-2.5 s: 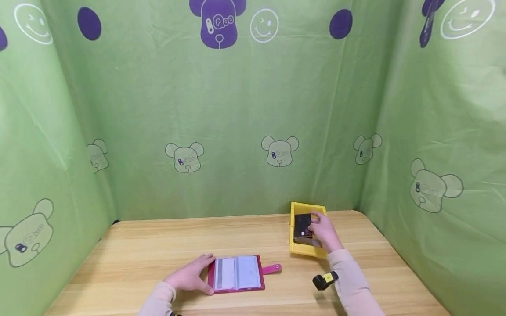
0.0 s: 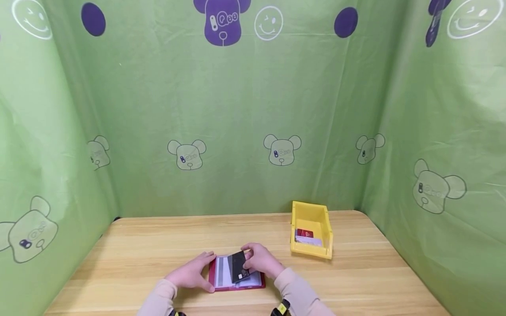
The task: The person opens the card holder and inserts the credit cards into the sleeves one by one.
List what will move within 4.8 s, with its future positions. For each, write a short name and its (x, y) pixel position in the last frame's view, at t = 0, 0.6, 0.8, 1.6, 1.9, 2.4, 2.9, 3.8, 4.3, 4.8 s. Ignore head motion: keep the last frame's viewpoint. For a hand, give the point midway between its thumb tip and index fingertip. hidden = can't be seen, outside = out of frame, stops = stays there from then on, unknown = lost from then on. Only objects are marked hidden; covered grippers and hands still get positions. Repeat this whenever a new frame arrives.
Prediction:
black credit card: (239, 267) (234, 269) (234, 269) (225, 270) stops
right hand: (255, 257) (253, 254) (254, 253) (246, 255) (247, 255) (257, 251) (280, 241) (310, 219) (309, 228) (309, 228)

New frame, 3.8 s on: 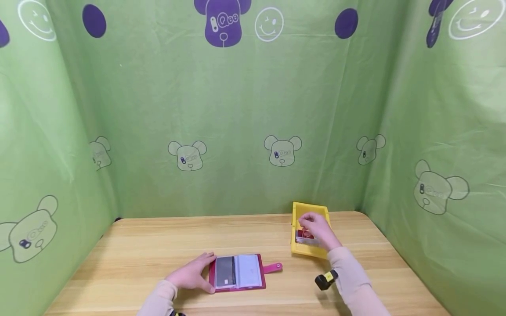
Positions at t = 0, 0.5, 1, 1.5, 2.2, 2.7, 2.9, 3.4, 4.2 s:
right hand: (311, 220) (309, 228) (309, 229) (310, 227) (313, 232) (318, 236) (318, 234) (321, 225) (320, 225)

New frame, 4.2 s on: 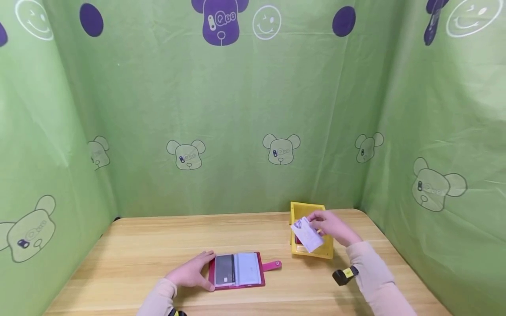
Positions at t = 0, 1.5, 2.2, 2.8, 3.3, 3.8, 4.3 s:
white credit card: (307, 234) (248, 254) (241, 253) (228, 258) (229, 266) (231, 266) (236, 268)
left hand: (228, 269) (251, 246) (246, 245) (233, 248) (234, 257) (236, 258) (240, 260)
right hand: (319, 223) (266, 243) (265, 244) (271, 259) (271, 264) stops

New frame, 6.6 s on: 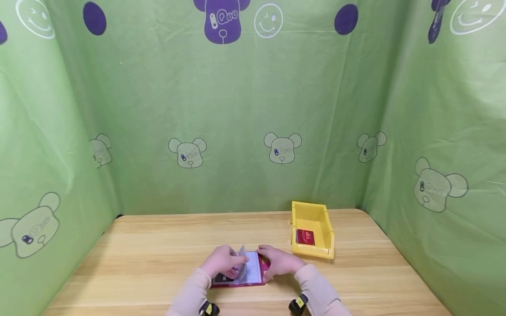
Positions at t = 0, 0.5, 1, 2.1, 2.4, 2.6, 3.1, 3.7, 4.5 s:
white credit card: (240, 264) (227, 266) stops
left hand: (257, 261) (237, 261) (226, 260) (230, 267) (230, 268) unknown

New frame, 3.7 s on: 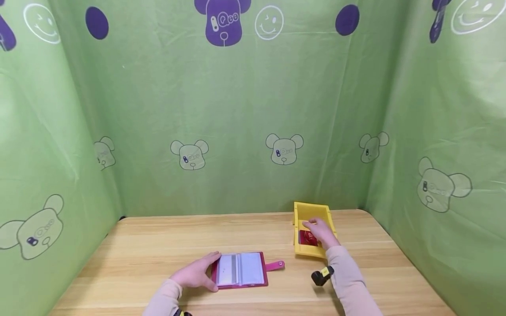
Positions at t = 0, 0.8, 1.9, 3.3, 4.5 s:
red VIP card: (308, 238) (307, 237) (303, 233) (278, 239) (246, 263)
right hand: (318, 221) (319, 220) (317, 226) (294, 231) (259, 253)

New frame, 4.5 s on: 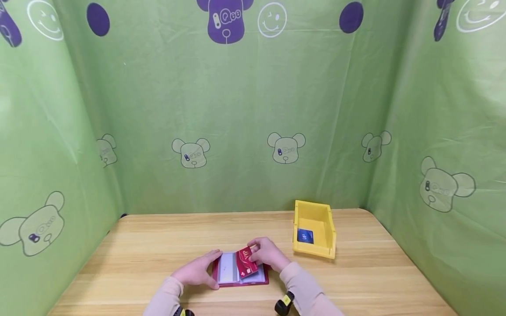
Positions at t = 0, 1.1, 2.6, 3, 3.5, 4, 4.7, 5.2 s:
red VIP card: (247, 262) (238, 266) (230, 267) stops
right hand: (260, 251) (258, 250) (271, 239) (294, 228) (314, 218) (316, 220) stops

